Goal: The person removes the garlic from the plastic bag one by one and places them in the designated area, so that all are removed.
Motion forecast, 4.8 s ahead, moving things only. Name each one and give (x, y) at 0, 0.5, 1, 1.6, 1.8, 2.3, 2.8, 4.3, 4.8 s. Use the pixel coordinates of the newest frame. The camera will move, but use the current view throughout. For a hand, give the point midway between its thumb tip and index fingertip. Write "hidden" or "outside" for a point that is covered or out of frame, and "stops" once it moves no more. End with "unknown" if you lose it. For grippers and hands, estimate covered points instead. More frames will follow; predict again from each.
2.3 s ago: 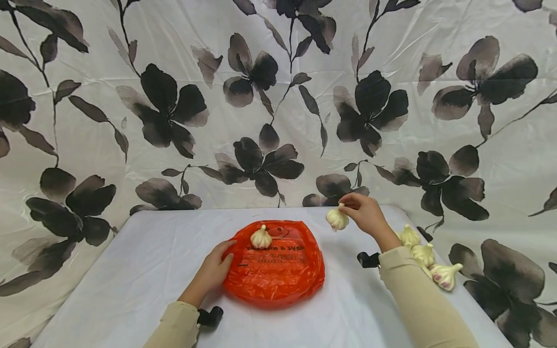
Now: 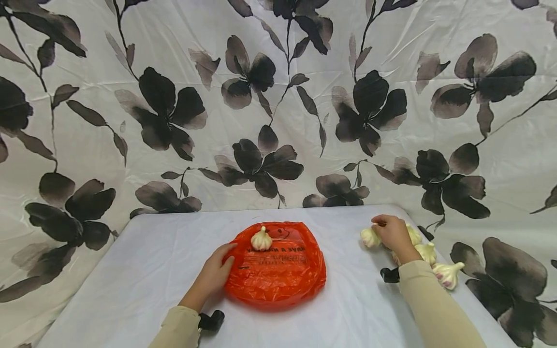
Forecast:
right hand: (363, 222) (366, 225) (369, 225) (359, 220) (352, 217) (333, 214) (321, 213) (272, 217) (260, 227)

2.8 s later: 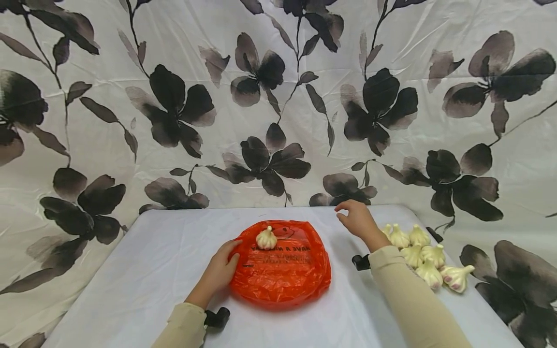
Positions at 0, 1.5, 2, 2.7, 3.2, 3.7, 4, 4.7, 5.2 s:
white garlic bulb: (266, 239) (266, 239) (266, 239) (266, 241) (265, 243) (269, 242) (268, 240) (277, 240) (286, 239)
right hand: (328, 212) (279, 215) (267, 225) (259, 231) (259, 231) (260, 228) (260, 227) (266, 225) (275, 224)

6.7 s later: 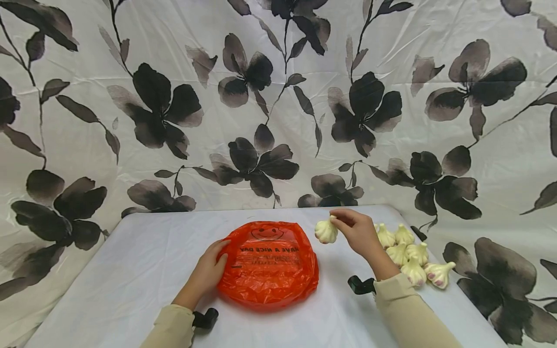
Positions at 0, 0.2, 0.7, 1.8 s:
white garlic bulb: (326, 231) (334, 233) (352, 238) hidden
right hand: (321, 215) (329, 218) (347, 223) unknown

